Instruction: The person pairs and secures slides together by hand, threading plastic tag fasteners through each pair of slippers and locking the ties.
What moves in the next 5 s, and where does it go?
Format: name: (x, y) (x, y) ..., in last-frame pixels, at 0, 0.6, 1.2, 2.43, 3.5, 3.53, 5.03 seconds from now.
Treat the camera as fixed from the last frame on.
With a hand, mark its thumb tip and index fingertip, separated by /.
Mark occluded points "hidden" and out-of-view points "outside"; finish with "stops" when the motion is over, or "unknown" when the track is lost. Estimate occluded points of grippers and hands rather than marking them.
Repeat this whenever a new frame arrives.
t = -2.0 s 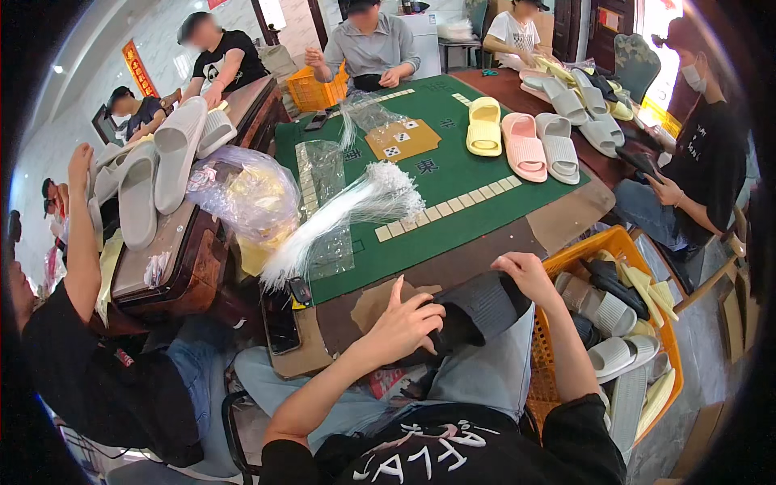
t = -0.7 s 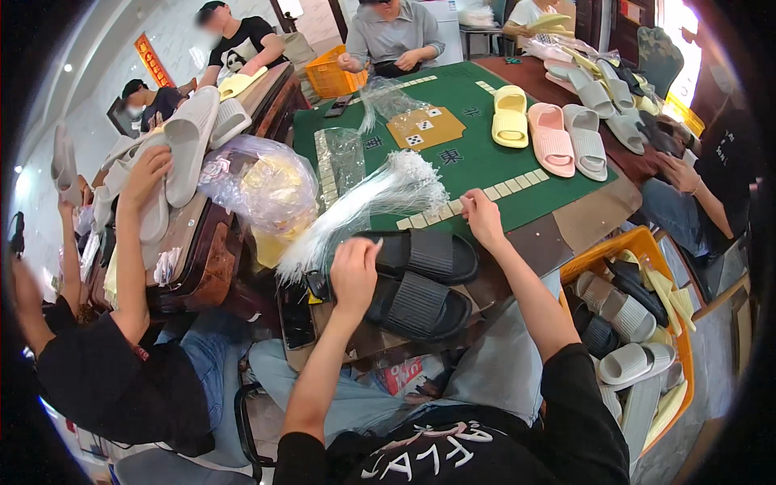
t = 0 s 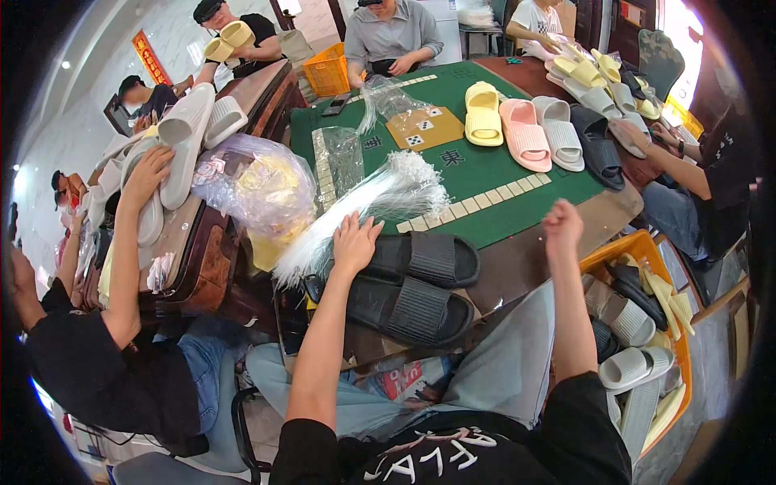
thin white plastic tag fastener: hidden hidden (435, 255) (450, 262) (450, 321) (450, 321) (461, 311)
left hand: (378, 228)/(370, 218) (428, 277)/(435, 257) (374, 269)/(382, 265) (341, 269)/(340, 266) (416, 311)/(423, 304) (414, 311)/(422, 304) (453, 313)/(447, 322)
right hand: (561, 200)/(563, 213) (468, 266)/(467, 271) (465, 263)/(465, 252) (507, 271)/(501, 278) (461, 324)/(463, 323) (461, 323)/(464, 322) (469, 307)/(467, 305)

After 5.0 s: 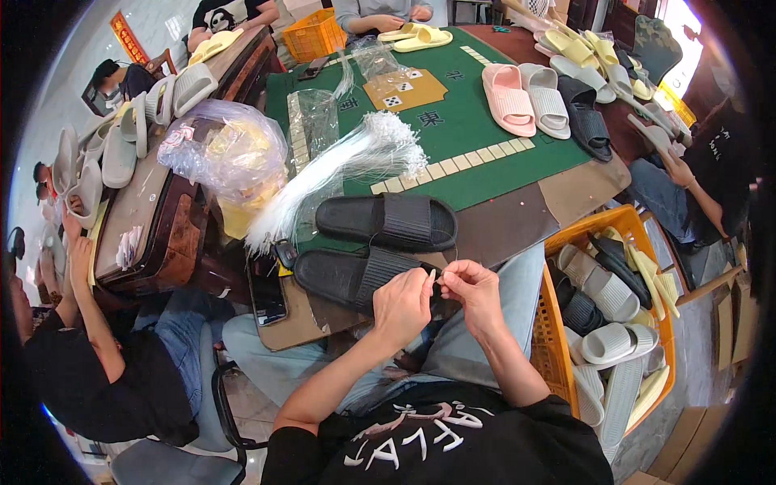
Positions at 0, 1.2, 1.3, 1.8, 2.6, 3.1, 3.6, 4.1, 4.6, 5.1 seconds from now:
black slide sandal: (388, 222) (388, 222) (388, 222) (388, 222) (388, 222) (388, 222) (388, 222) (388, 222) (402, 223) (138, 49)
black slide sandal: (359, 279) (359, 279) (359, 279) (359, 279) (359, 279) (359, 279) (359, 279) (359, 279) (406, 285) (172, 69)
thin white plastic tag fastener: (438, 276) (438, 276) (438, 276) (433, 272) (442, 270) (441, 275) (430, 276) (438, 275) (478, 246) hidden
left hand: (429, 278)/(423, 287) (435, 283)/(425, 290) (435, 284)/(425, 291) (431, 278)/(423, 288) (438, 270)/(428, 280) (437, 275)/(432, 280) (392, 256)/(399, 250) (361, 251)/(372, 227) (393, 246)/(395, 238) (144, 69)/(136, 68)
right hand: (446, 272)/(445, 270) (442, 276)/(442, 279) (441, 277)/(442, 279) (439, 277)/(440, 275) (446, 273)/(456, 262) (442, 275)/(449, 270) (453, 265)/(459, 263) (473, 254)/(467, 253) (503, 246)/(494, 247) (496, 249)/(488, 250)

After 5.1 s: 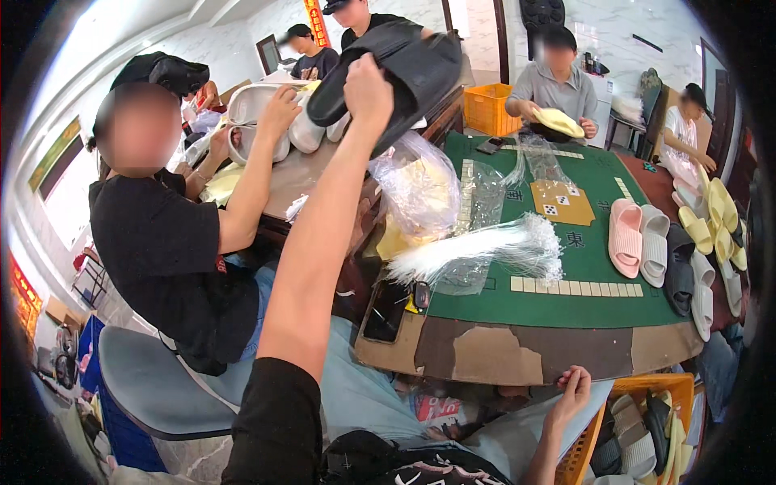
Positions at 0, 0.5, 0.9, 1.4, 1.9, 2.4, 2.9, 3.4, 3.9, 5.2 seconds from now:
black slide sandal: (378, 51) (389, 100) (390, 97) (363, 122) stops
black slide sandal: (406, 91) (343, 101) (340, 111) (310, 114) stops
left hand: (383, 74)/(376, 68) (389, 138)/(376, 132) (402, 139)/(398, 119) (498, 178)/(509, 185) unknown
right hand: (578, 370)/(572, 369) (575, 371)/(567, 370) (571, 369)/(564, 370) (563, 373)/(559, 373) stops

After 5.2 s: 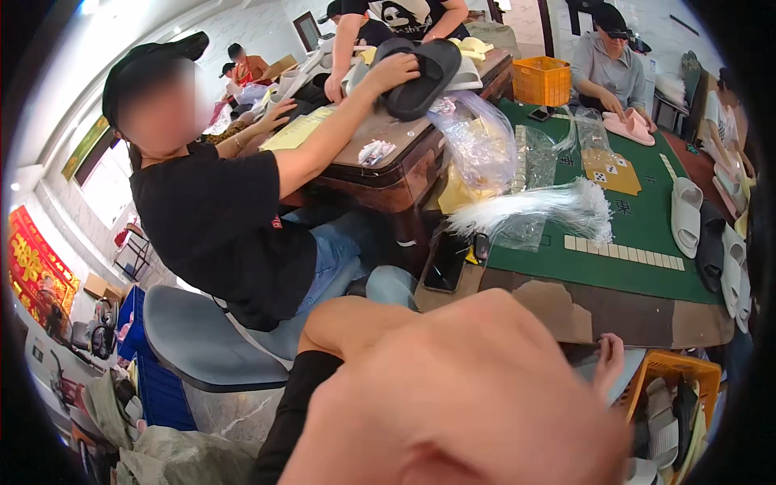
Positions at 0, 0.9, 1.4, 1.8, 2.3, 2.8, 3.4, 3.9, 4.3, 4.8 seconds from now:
off-white ribbed slide sandal: hidden (649, 472) (649, 472) (647, 465) (654, 473) (634, 383) (549, 328) (530, 302) (539, 304) (539, 304)
off-white ribbed slide sandal: hidden hidden outside outside hidden (683, 350) (626, 294) (555, 264) stops

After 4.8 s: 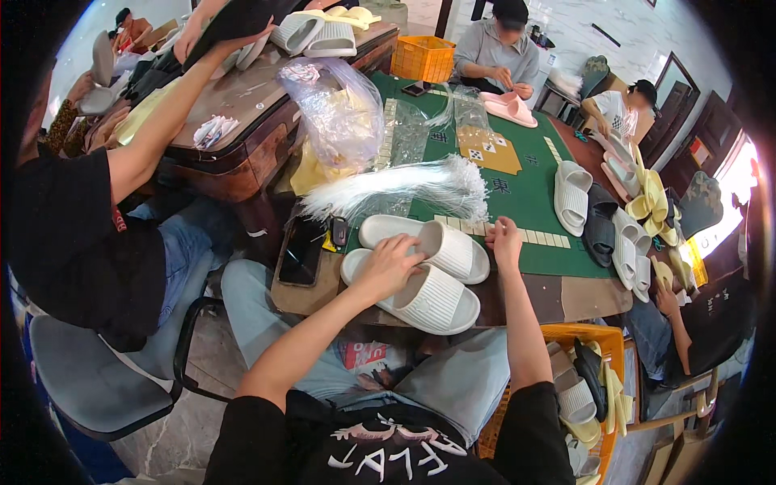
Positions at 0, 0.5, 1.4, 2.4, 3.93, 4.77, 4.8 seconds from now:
thin white plastic tag fastener: (487, 222) (486, 243) (479, 309) (438, 299) (405, 264) (460, 253) (461, 253)
left hand: (416, 272)/(422, 257) (421, 273)/(426, 256) (466, 319)/(476, 302) (398, 296)/(403, 293) (348, 208)/(354, 215) (427, 241)/(430, 238) (427, 239)/(429, 236)
right hand: (497, 222)/(496, 219) (525, 237)/(522, 239) (483, 302)/(478, 306) (466, 310)/(464, 304) (491, 280)/(484, 287) (468, 255)/(469, 250) (472, 254)/(472, 251)

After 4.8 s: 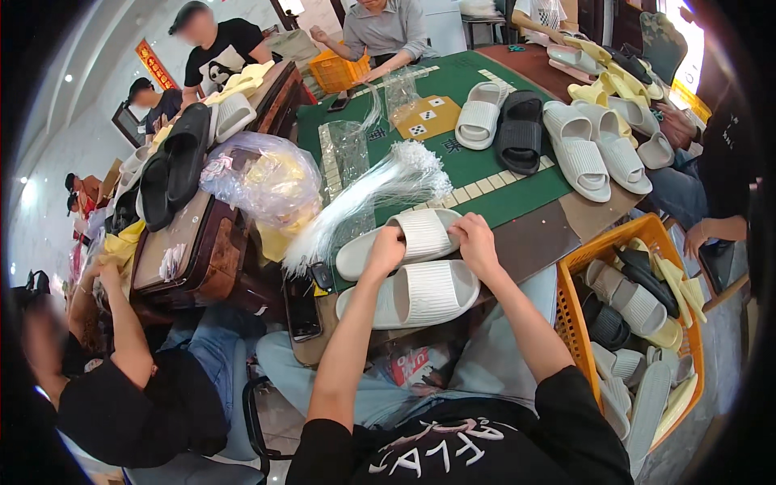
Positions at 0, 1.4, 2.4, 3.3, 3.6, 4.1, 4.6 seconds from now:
off-white ribbed slide sandal: (409, 240) (392, 243) stops
thin white plastic tag fastener: (444, 233) (458, 225) (460, 222) (472, 217) (471, 216) (465, 227) (476, 242)
left hand: (407, 237)/(409, 233) (450, 222)/(443, 229) (457, 226)/(450, 230) (466, 227)/(461, 231) (465, 223)/(460, 229) (454, 226)/(454, 227) (403, 283)/(406, 260)
right hand: (454, 229)/(453, 226) (466, 222)/(458, 225) (466, 224)/(464, 227) (472, 221)/(475, 227) (472, 221)/(476, 228) (472, 220)/(475, 231) (493, 212)/(485, 221)

